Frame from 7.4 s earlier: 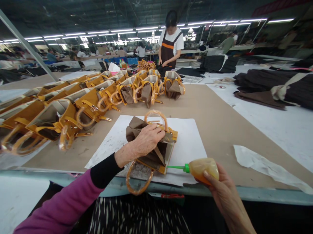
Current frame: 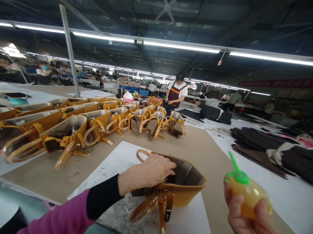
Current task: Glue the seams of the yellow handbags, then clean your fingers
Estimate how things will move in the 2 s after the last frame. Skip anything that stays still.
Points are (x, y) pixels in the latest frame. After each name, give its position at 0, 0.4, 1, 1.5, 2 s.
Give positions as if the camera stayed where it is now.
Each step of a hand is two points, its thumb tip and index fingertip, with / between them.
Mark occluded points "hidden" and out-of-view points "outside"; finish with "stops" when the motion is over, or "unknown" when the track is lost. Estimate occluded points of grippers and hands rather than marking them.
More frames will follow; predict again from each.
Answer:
yellow handbag with brown lining: (171, 183) (169, 184) (169, 181) (171, 177) (171, 176)
left hand: (171, 174)/(171, 176) (164, 169)/(158, 173) (155, 160)/(147, 153) (157, 157)/(151, 159) (155, 158)/(152, 151)

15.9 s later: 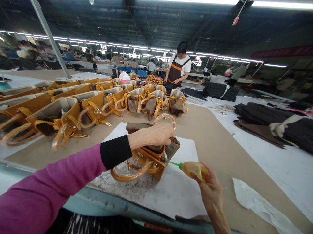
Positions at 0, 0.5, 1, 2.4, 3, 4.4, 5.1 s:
yellow handbag with brown lining: (153, 151) (146, 160) (143, 165) (137, 174) (137, 174) (139, 173) (139, 172)
glue bottle with green nozzle: (195, 171) (193, 175) (190, 181) (191, 187) (188, 191) (194, 214) (193, 214)
left hand: (168, 140)/(166, 141) (165, 151)/(162, 151) (161, 159)/(158, 159) (154, 172)/(154, 168) (154, 171)/(155, 168) (157, 168)/(156, 163) (158, 167)/(156, 162)
right hand: (193, 171)/(199, 164) (191, 175)/(197, 168) (189, 182)/(195, 173) (190, 187)/(196, 178) (188, 192)/(194, 181) (195, 216)/(197, 199) (193, 214)/(196, 199)

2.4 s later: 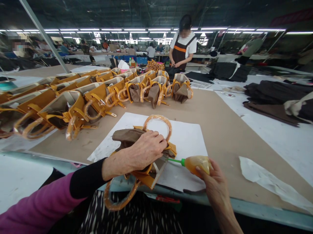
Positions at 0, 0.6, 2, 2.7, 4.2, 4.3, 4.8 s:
glue bottle with green nozzle: (198, 165) (195, 168) (201, 186) (200, 186) (199, 190) (200, 191) (197, 180)
left hand: (161, 153)/(161, 150) (161, 152)/(162, 150) (164, 150)/(162, 145) (165, 149)/(163, 144) stops
right hand: (197, 165)/(202, 158) (195, 169)/(200, 160) (202, 187)/(204, 174) (200, 186)/(202, 174) (199, 191)/(201, 177) (199, 192)/(202, 178) (197, 181)/(204, 170)

